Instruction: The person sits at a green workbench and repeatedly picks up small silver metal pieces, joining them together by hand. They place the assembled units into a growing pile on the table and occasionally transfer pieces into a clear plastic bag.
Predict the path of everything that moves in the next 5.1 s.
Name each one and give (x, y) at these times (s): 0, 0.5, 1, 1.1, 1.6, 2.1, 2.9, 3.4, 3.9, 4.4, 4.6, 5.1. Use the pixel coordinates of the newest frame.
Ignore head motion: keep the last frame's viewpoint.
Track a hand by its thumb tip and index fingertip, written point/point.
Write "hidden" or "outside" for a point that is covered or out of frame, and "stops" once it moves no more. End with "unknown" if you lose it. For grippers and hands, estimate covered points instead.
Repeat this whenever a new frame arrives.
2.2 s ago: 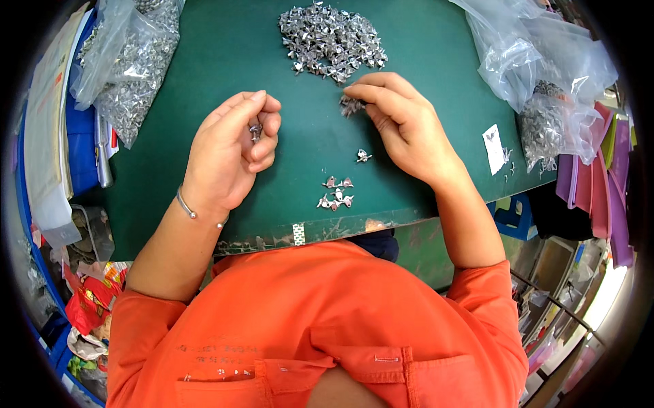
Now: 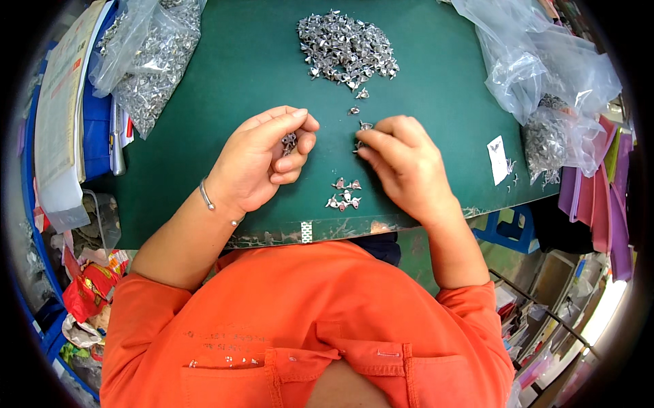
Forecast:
small silver metal piece: (365, 126) (363, 128) (364, 149) (364, 149) (364, 149) hidden hidden hidden hidden hidden hidden hidden
small silver metal piece: (354, 110) (354, 110) (354, 110) (354, 110) (354, 121) (360, 146) hidden hidden hidden hidden hidden hidden
small silver metal piece: hidden hidden (383, 130) (381, 143) (378, 161) hidden hidden hidden hidden hidden hidden hidden
small silver metal piece: hidden hidden hidden hidden hidden hidden hidden hidden (384, 137) (380, 147) (385, 159) (381, 171)
right hand: (370, 150)/(371, 138) (371, 138)/(372, 131) (393, 133)/(392, 122) (386, 149)/(386, 139) (374, 130)/(374, 122) (371, 156)/(368, 147) (374, 111)/(372, 100) (386, 146)/(361, 135) (408, 119)/(379, 101) (388, 155)/(388, 146) (392, 170)/(392, 163) (427, 159)/(422, 149)

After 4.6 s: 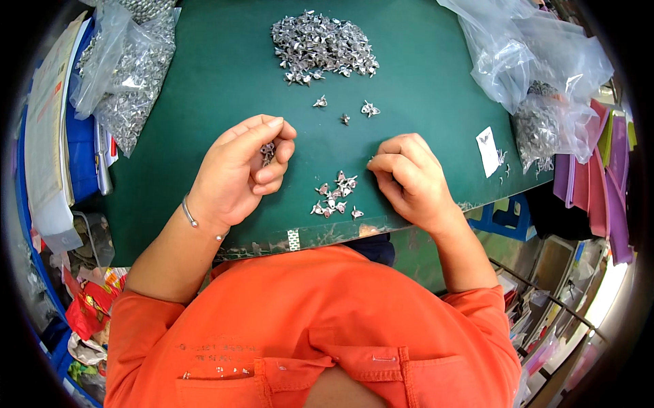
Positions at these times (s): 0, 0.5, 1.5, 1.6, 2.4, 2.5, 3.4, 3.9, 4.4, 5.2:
small silver metal piece: (320, 102) (320, 102) (320, 102) (320, 102) (326, 118) (325, 123) hidden hidden hidden hidden
small silver metal piece: (344, 119) (344, 119) (342, 155) (344, 154) hidden hidden hidden hidden hidden hidden
small silver metal piece: (366, 108) (366, 108) (366, 108) (366, 108) hidden hidden (370, 119) (371, 125) (348, 153) (348, 153)
small silver metal piece: (373, 111) (373, 111) (373, 111) (373, 111) hidden hidden (377, 121) (382, 131) (387, 142) (387, 142)
right hand: (379, 171)/(377, 165) (414, 158)/(407, 148) (352, 159)/(351, 151) (354, 162)/(352, 155) (340, 128)/(339, 123) (357, 121)/(355, 114) (385, 124)/(386, 111) (375, 130)/(380, 122) (403, 134)/(401, 124) (388, 165)/(368, 150)

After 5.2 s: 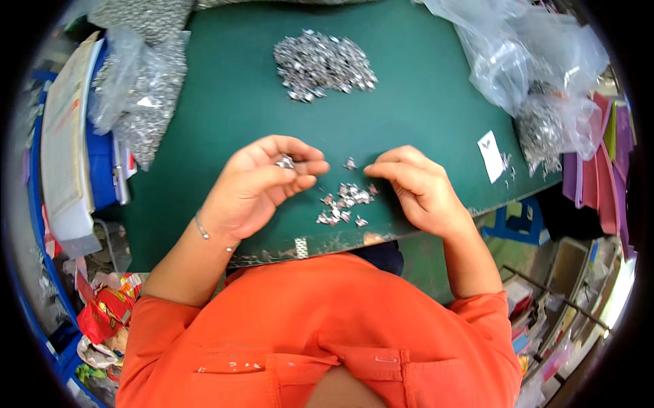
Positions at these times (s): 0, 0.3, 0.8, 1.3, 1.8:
left hand: (291, 161)/(305, 146) (176, 79)/(194, 63) (98, 70)/(94, 57) (327, 119)/(318, 86) (339, 104)/(335, 95)
right hand: (391, 174)/(370, 161) (320, 120)/(288, 99) (373, 138)/(358, 114) (338, 114)/(331, 97) (350, 115)/(338, 95)

